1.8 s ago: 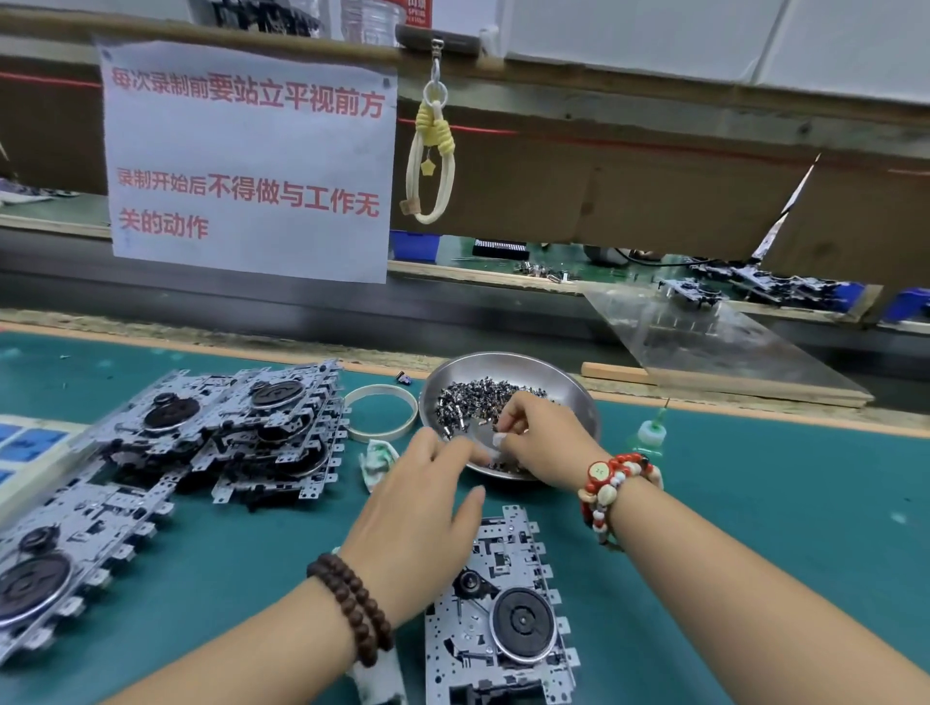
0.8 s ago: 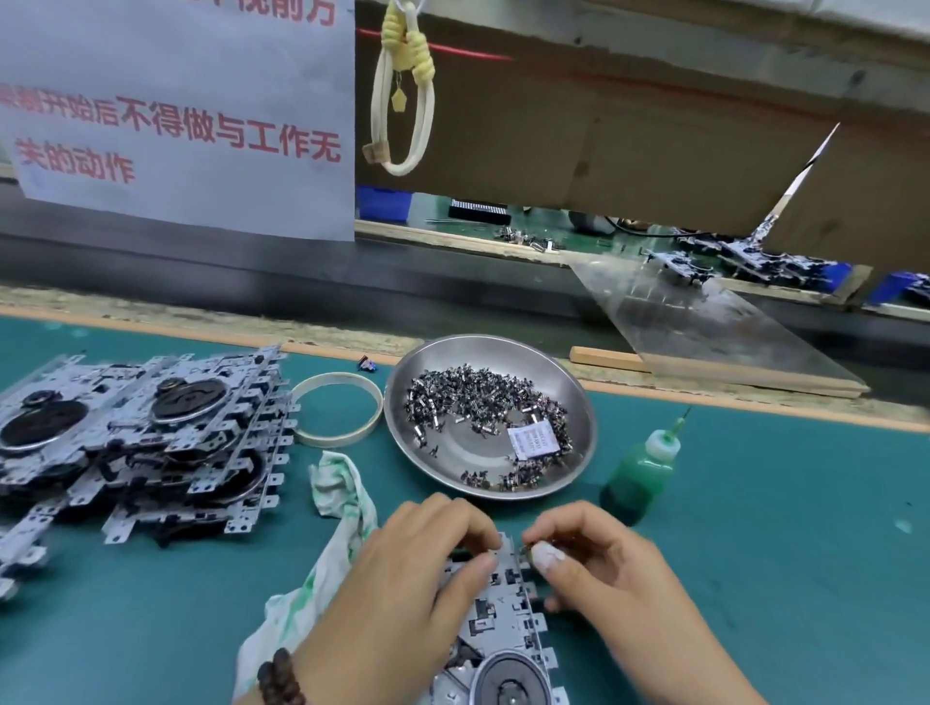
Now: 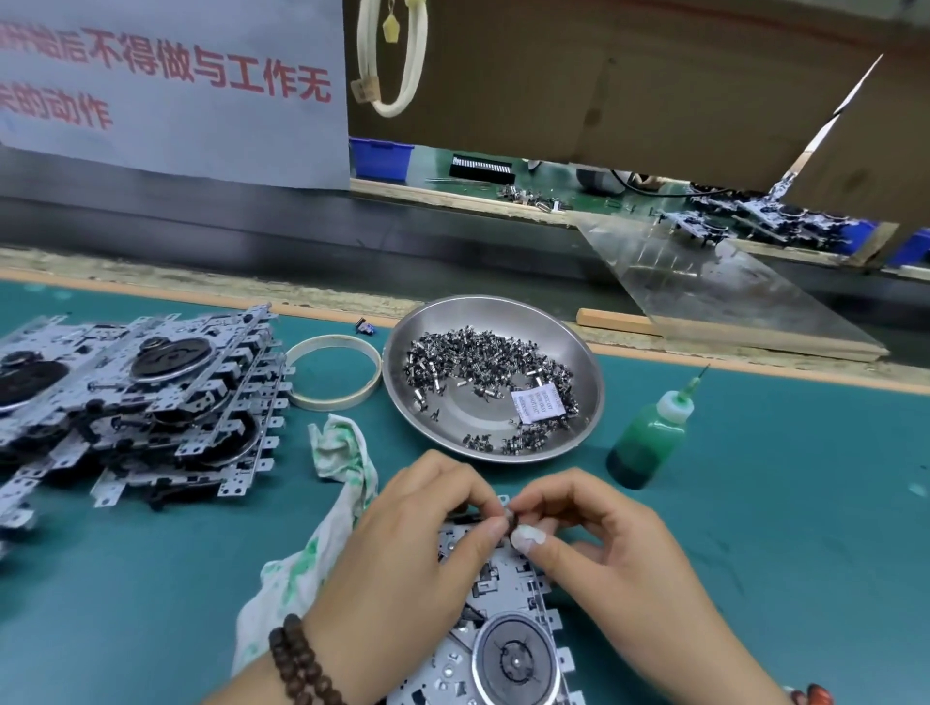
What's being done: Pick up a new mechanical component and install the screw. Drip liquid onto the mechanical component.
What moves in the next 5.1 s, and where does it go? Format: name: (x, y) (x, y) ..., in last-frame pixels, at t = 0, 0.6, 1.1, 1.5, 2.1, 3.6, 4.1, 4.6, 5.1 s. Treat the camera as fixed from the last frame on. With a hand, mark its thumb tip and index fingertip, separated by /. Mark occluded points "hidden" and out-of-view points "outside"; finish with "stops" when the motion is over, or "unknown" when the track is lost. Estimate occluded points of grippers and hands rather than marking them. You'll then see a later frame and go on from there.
green squeeze bottle with needle tip: (648, 442) (648, 442) (648, 442) (648, 442) (648, 442) (648, 442) (690, 431) (693, 483) (659, 500)
left hand: (512, 520)/(509, 536) (506, 515)/(512, 529) (513, 522)/(512, 532) (513, 527)/(509, 535) (507, 524)/(510, 538) (482, 501)/(504, 493) (474, 515)/(475, 527) (465, 538)/(483, 545) (463, 541)/(482, 554)
right hand: (505, 538)/(502, 512) (502, 535)/(515, 544) (504, 536)/(519, 549) (503, 534)/(510, 537) (502, 539)/(505, 535) (651, 470)/(737, 417) (722, 439)/(706, 416) (673, 483)/(653, 436) (594, 505)/(611, 481)

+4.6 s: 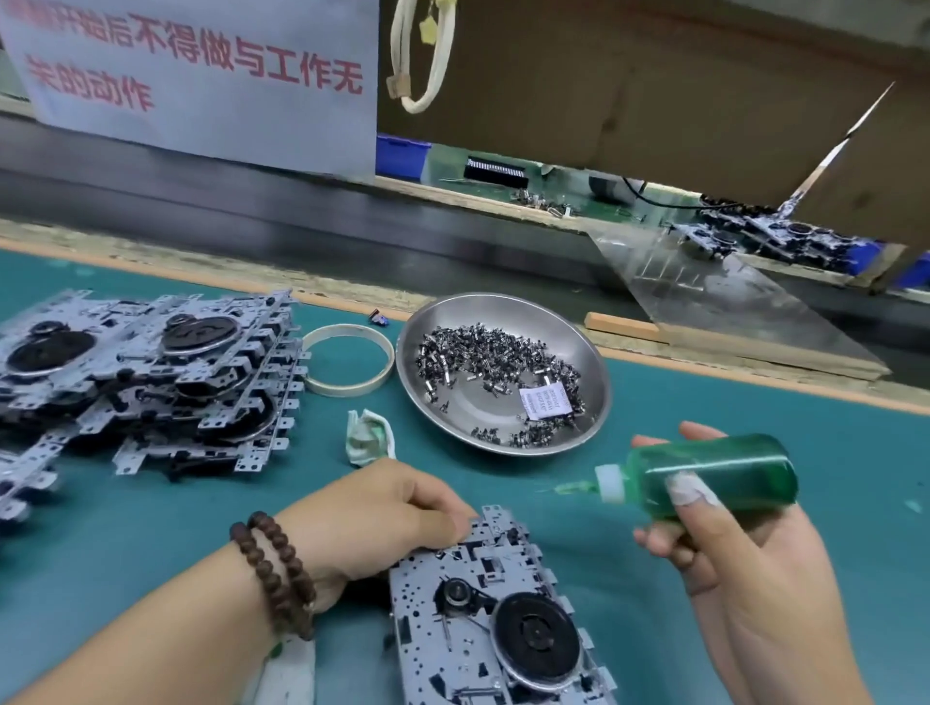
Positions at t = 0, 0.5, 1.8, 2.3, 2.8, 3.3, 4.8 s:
green squeeze bottle with needle tip: (700, 478) (666, 495) (663, 503) stops
right hand: (683, 475)/(662, 434) (603, 496)/(619, 475) (618, 511)/(607, 488) (622, 513)/(607, 488) (604, 510)/(605, 486) (606, 507)/(609, 486) (614, 497)/(607, 489)

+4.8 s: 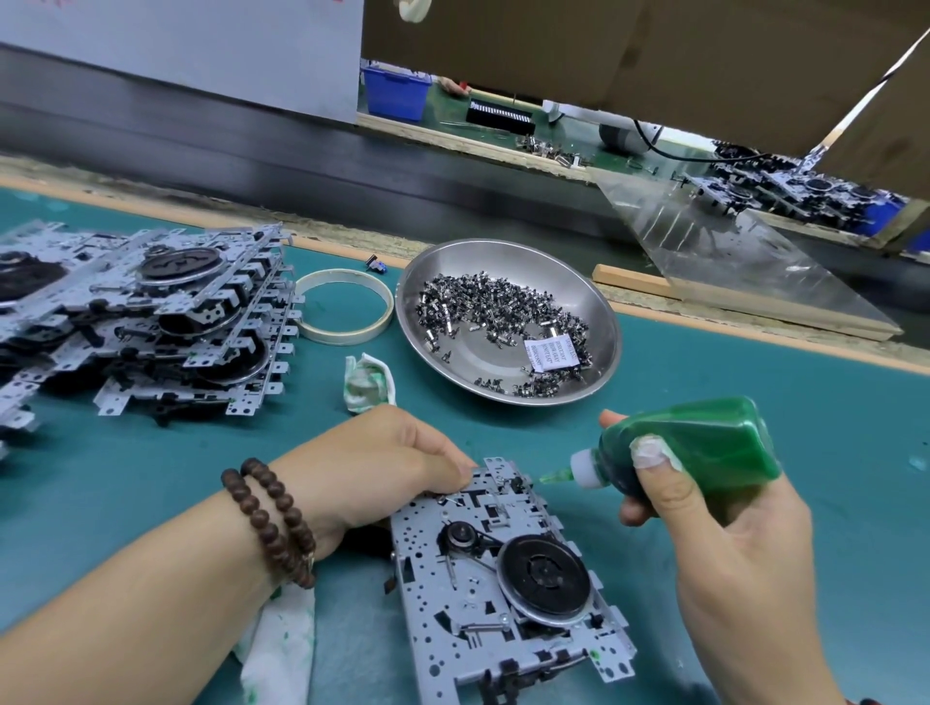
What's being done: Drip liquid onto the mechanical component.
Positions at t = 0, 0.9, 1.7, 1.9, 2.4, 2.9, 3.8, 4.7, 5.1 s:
metal cassette mechanism with black flywheel: (503, 573) (490, 573) (482, 569) (482, 570) (483, 572) (485, 570) (646, 415) (793, 219) (775, 210)
green squeeze bottle with needle tip: (683, 451) (660, 485) (609, 508) (608, 508) (602, 513) (655, 482) (650, 500) hidden hidden
left hand: (474, 475)/(491, 492) (486, 453)/(500, 455) (469, 448)/(484, 454) (469, 449)/(483, 456) (468, 452)/(481, 456) (472, 451)/(491, 451) (524, 325)/(541, 321) (707, 270)/(727, 266) (710, 230)/(690, 222)
right hand: (630, 443)/(620, 437) (634, 450)/(591, 460) (597, 484)/(573, 498) (590, 482)/(571, 499) (583, 484)/(559, 509) (659, 448)/(617, 432) (608, 520)/(642, 431) (770, 261)/(765, 268) (785, 224)/(760, 248)

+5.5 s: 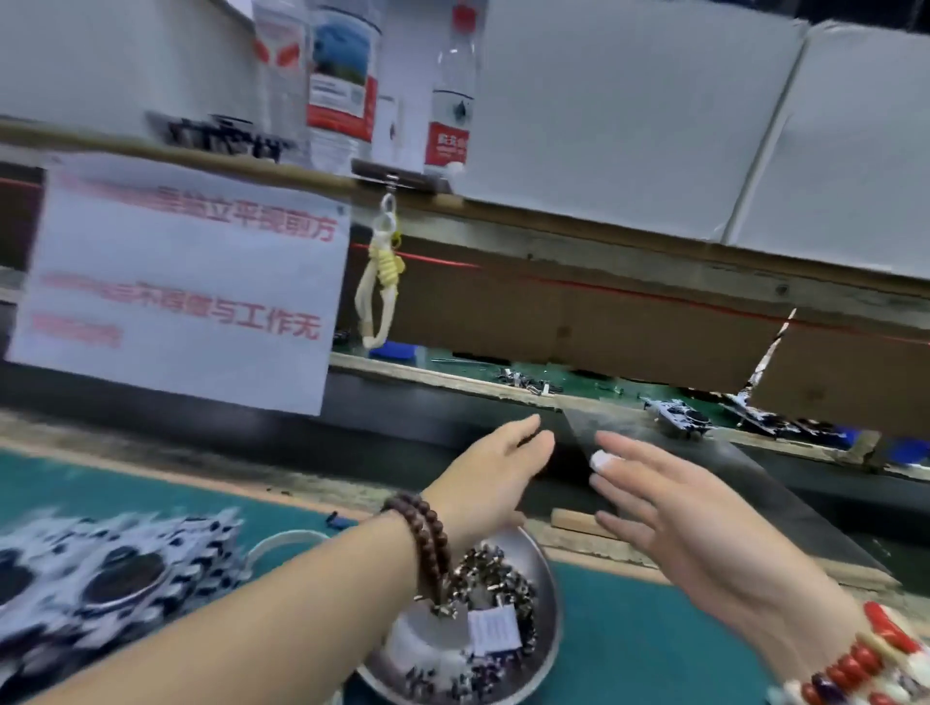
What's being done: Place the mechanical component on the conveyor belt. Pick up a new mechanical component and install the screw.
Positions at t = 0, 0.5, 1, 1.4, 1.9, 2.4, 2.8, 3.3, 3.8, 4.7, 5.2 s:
metal cassette mechanism with black flywheel: (677, 509) (605, 688) (605, 688) (605, 688) (605, 688) (605, 688) hidden hidden hidden hidden hidden
metal cassette mechanism with black flywheel: (128, 574) (132, 579) (168, 561) (167, 558) (210, 572) outside outside outside outside outside outside
small metal screw: hidden hidden hidden hidden hidden hidden (363, 663) outside outside outside outside
left hand: (551, 424)/(537, 400) (160, 598)/(174, 516) (229, 569)/(202, 501) (211, 590)/(204, 495) (265, 611)/(264, 506) outside outside/(335, 691) outside/(295, 659) outside outside outside
right hand: (594, 475)/(573, 427) (174, 574)/(158, 601) (270, 626)/(254, 648) (363, 612)/(350, 587) (412, 592)/(404, 582) (428, 593)/(406, 602) (378, 661)/(351, 673) outside outside outside outside

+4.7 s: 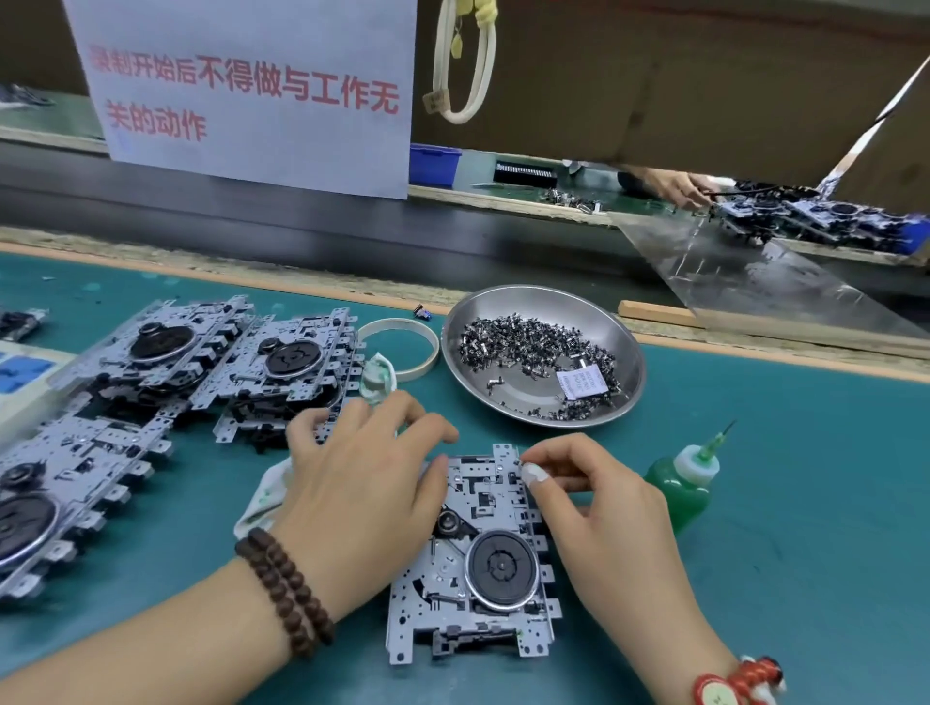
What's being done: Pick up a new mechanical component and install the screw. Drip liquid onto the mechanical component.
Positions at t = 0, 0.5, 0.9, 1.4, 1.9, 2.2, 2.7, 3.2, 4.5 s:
metal cassette mechanism with black flywheel: (472, 552) (475, 553) (484, 553) (487, 551) (490, 555) (494, 549) (501, 585) (552, 552) hidden
green squeeze bottle with needle tip: (676, 491) (676, 491) (676, 491) (676, 491) (676, 491) (676, 491) (671, 495) (785, 448) hidden
white cloth with green stains: (291, 472) (317, 464) stops
left hand: (451, 432)/(467, 418) (501, 443)/(508, 444) (506, 462)/(503, 466) (505, 464)/(504, 470) (506, 483)/(521, 485) (511, 448)/(529, 452) (535, 482)/(560, 489) (549, 449)/(561, 462) unknown
right hand: (517, 470)/(515, 474) (503, 478)/(497, 482) (502, 477)/(497, 465) (503, 482)/(496, 474) (508, 477)/(512, 446) (524, 546)/(543, 462) (630, 522)/(645, 480) (791, 478)/(787, 445) unknown

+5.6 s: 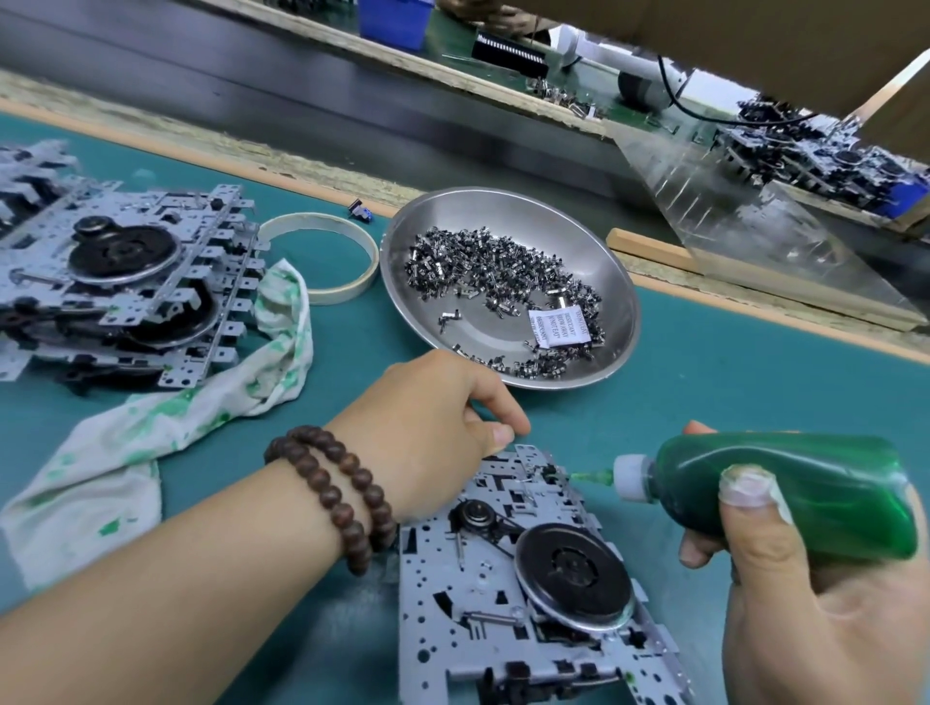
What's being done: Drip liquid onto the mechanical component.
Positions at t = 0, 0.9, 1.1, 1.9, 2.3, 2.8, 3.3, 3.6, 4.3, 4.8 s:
metal cassette mechanism with black flywheel: hidden hidden hidden hidden hidden (512, 573) (470, 597) (487, 561) stops
green squeeze bottle with needle tip: hidden hidden hidden hidden hidden (802, 464) (722, 479) (709, 493) (760, 484) (742, 482)

